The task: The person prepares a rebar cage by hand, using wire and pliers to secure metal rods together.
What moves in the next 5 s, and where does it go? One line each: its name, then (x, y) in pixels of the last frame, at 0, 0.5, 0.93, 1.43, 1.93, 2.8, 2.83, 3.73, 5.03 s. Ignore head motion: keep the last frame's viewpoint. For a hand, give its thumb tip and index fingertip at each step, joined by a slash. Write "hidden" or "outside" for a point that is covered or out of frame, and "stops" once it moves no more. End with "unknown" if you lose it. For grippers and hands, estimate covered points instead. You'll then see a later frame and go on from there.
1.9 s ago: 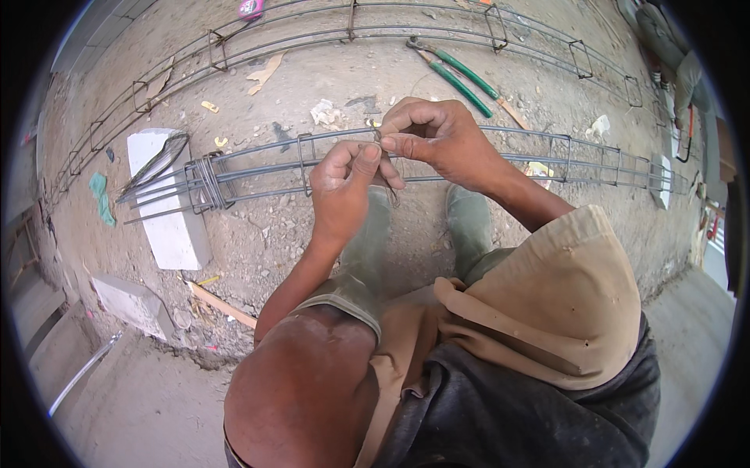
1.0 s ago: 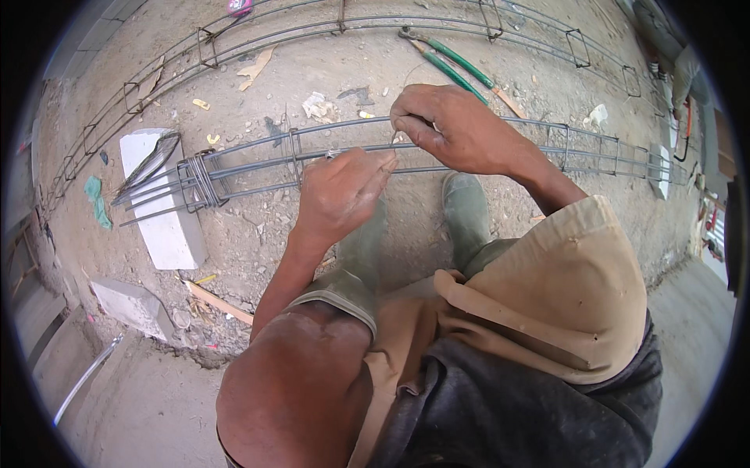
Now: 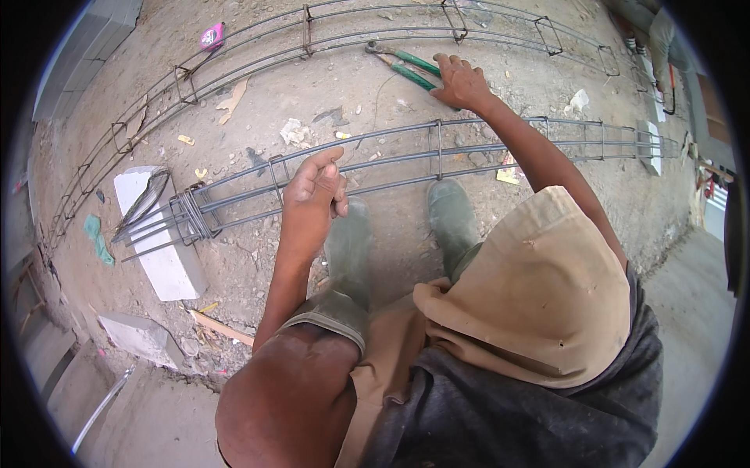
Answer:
green-handled pliers: (409, 66) (408, 60) (405, 83) (369, 147) (378, 147) (416, 153) (417, 153) (434, 84) (434, 84)
piece of thin tie wire: (334, 173) (310, 164) (281, 178) (288, 169) (298, 169) (344, 182) (340, 184) (332, 168) (284, 181)
left hand: (336, 160)/(346, 162) (321, 163)/(324, 167) (290, 170)/(289, 172) (296, 172)/(299, 173) (305, 175)/(308, 175) (327, 189)/(327, 189) (325, 190)/(325, 191) (283, 175)/(303, 152) (150, 186)/(155, 182)
right hand: (435, 87)/(441, 59) (441, 82)/(435, 64) (448, 128)/(443, 114) (455, 139)/(425, 134) (440, 134)/(429, 117) (462, 126)/(448, 119) (462, 133)/(447, 125) (348, 170)/(339, 186) (355, 179)/(340, 187)

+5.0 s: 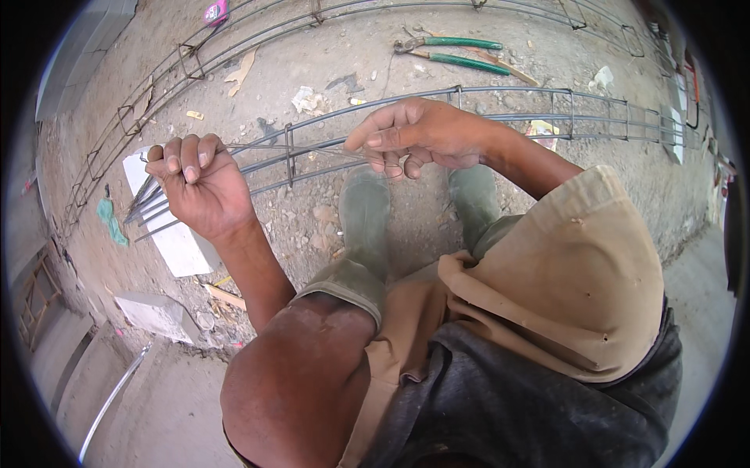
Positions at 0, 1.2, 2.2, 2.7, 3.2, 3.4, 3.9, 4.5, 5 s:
piece of thin tie wire: (293, 149) (293, 157) (249, 180) (237, 130) (279, 106) (316, 199) (280, 178) (239, 119) (344, 218)
left hand: (153, 164)/(157, 159) (156, 170)/(165, 169) (153, 179)/(152, 179) (171, 146)/(178, 149) (167, 170)/(166, 166) (200, 111)/(218, 103) (166, 154)/(183, 138) (158, 136)/(180, 121) (283, 192)/(277, 178)
right hand: (369, 145)/(353, 154) (381, 182)/(360, 159) (316, 185)/(305, 195) (302, 117)/(306, 117) (326, 86)/(329, 100) (367, 216)/(364, 214) (357, 189)/(345, 193) (309, 151)/(303, 140) (354, 222)/(342, 220)

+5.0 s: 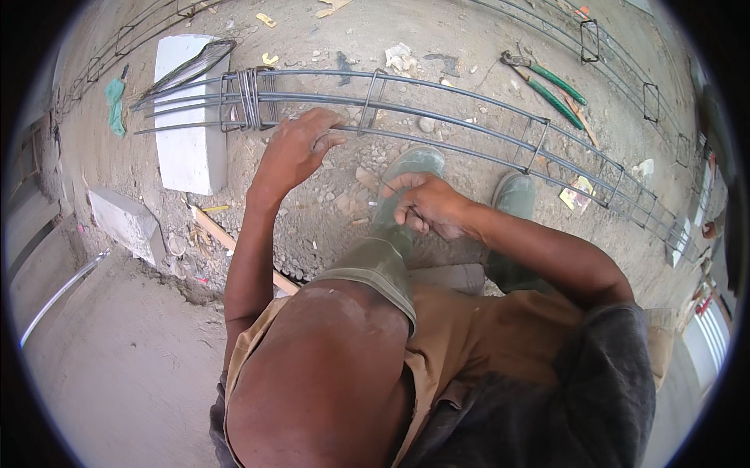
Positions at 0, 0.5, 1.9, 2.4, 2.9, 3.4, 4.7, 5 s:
piece of thin tie wire: (390, 191) (369, 181) (361, 147) (369, 122) (378, 118) (380, 122) (362, 150) (360, 148)
left hand: (340, 137)/(339, 120) (361, 139)/(365, 111) (365, 132)/(348, 132) (365, 127)/(354, 131) (367, 126)/(359, 128) (365, 127)/(353, 127) (351, 141)/(357, 131) (341, 147)/(360, 137)
right hand: (401, 200)/(386, 192) (369, 182)/(360, 174) (359, 167)/(350, 162) (381, 122)/(393, 120) (397, 128)/(397, 125) (399, 163)/(397, 150) (364, 165)/(359, 166) (363, 178)/(360, 175)

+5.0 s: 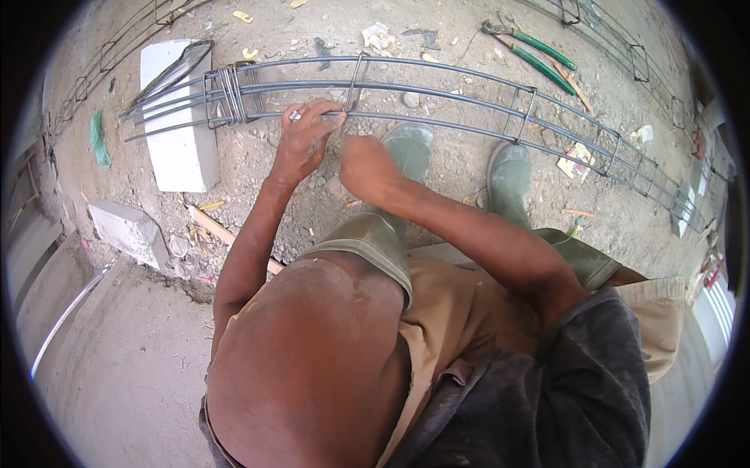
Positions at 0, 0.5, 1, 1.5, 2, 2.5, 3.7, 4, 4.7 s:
green-handled pliers: (531, 54) (531, 54) (531, 54) (521, 47) (525, 50) (437, 160) (405, 173) (392, 179) (388, 176)
piece of thin tie wire: (343, 129) (346, 104) (343, 121) stops
left hand: (327, 131)/(345, 118) (344, 121)/(344, 113) (337, 122)/(342, 112) (347, 128)/(357, 81) (353, 121)/(355, 78) (344, 137)/(328, 117) (362, 124)/(371, 132) (354, 130)/(361, 131) (355, 132)/(362, 135)
right hand: (351, 159)/(348, 157) (362, 88)/(358, 84) (333, 136)/(341, 153) (553, 78)/(550, 49) (554, 78)/(551, 62) (478, 200)/(448, 193) (412, 224)/(433, 188) (401, 210)/(402, 194) (424, 198)/(401, 184)

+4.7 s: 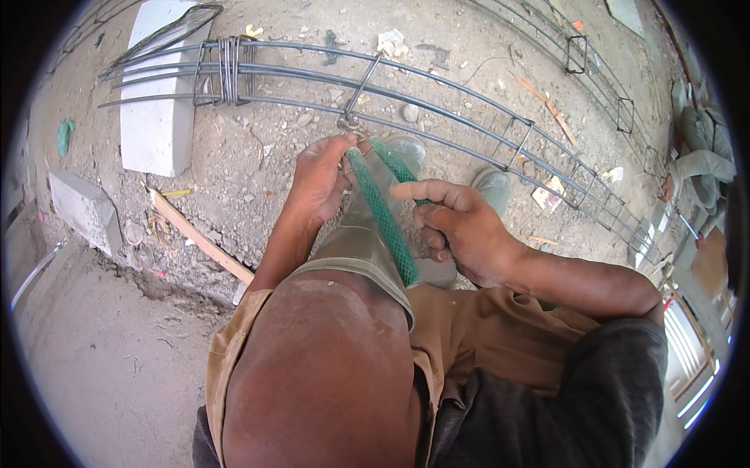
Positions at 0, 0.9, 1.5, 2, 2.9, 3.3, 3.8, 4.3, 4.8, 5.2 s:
green-handled pliers: (384, 190) (407, 162) (393, 198) (416, 210) (429, 208) (443, 168) (436, 210) (453, 168) (441, 193) (445, 190)
left hand: (353, 136)/(357, 141) (385, 121)/(397, 130) (365, 177)/(359, 168) (418, 198)/(420, 191) (434, 181)/(449, 173) (446, 154)/(459, 135) (444, 181)/(450, 166) (437, 160)/(464, 130) (434, 169)/(441, 158) (434, 169)/(449, 158)
right hand: (423, 218)/(398, 200) (450, 207)/(451, 163) (407, 256)/(390, 246) (422, 214)/(420, 237) (423, 229)/(437, 235) (479, 170)/(487, 140) (427, 240)/(439, 245) (484, 159)/(489, 150) (438, 222)/(452, 235) (446, 212)/(450, 218)

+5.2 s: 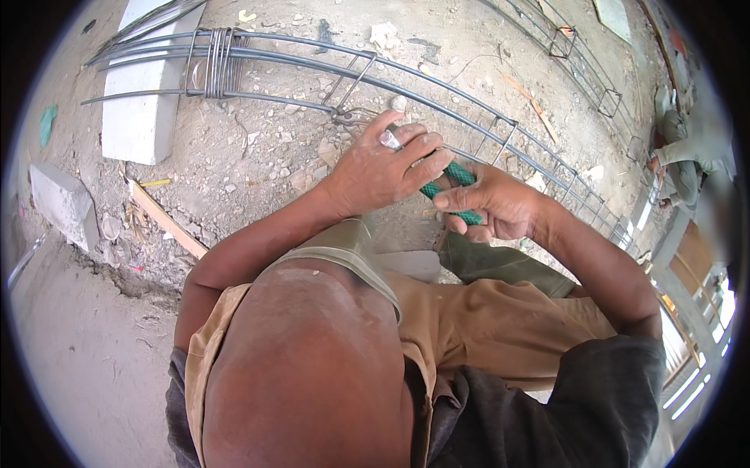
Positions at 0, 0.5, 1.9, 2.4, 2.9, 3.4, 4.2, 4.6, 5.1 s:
green-handled pliers: (436, 179) (454, 187) (518, 163) (522, 165) stops
piece of thin tie wire: (335, 112) hidden (495, 38) (504, 128) (558, 37) (481, 53) (349, 120) (341, 87) (343, 75)
left hand: (424, 159)/(440, 148) (426, 147)/(415, 102) (496, 56)/(491, 58) (494, 128)/(488, 138) (543, 44)/(536, 17) (427, 25)/(394, 17) (359, 60)/(339, 60) (369, 56)/(345, 56) (366, 58)/(340, 58)
right hand: (437, 201)/(439, 208) (510, 227)/(498, 201) (535, 210)/(539, 182) (518, 164)/(521, 128) (583, 70)/(574, 56) (500, 88)/(495, 90) (358, 124)/(355, 129) (342, 99)/(341, 103) (343, 85)/(336, 94)

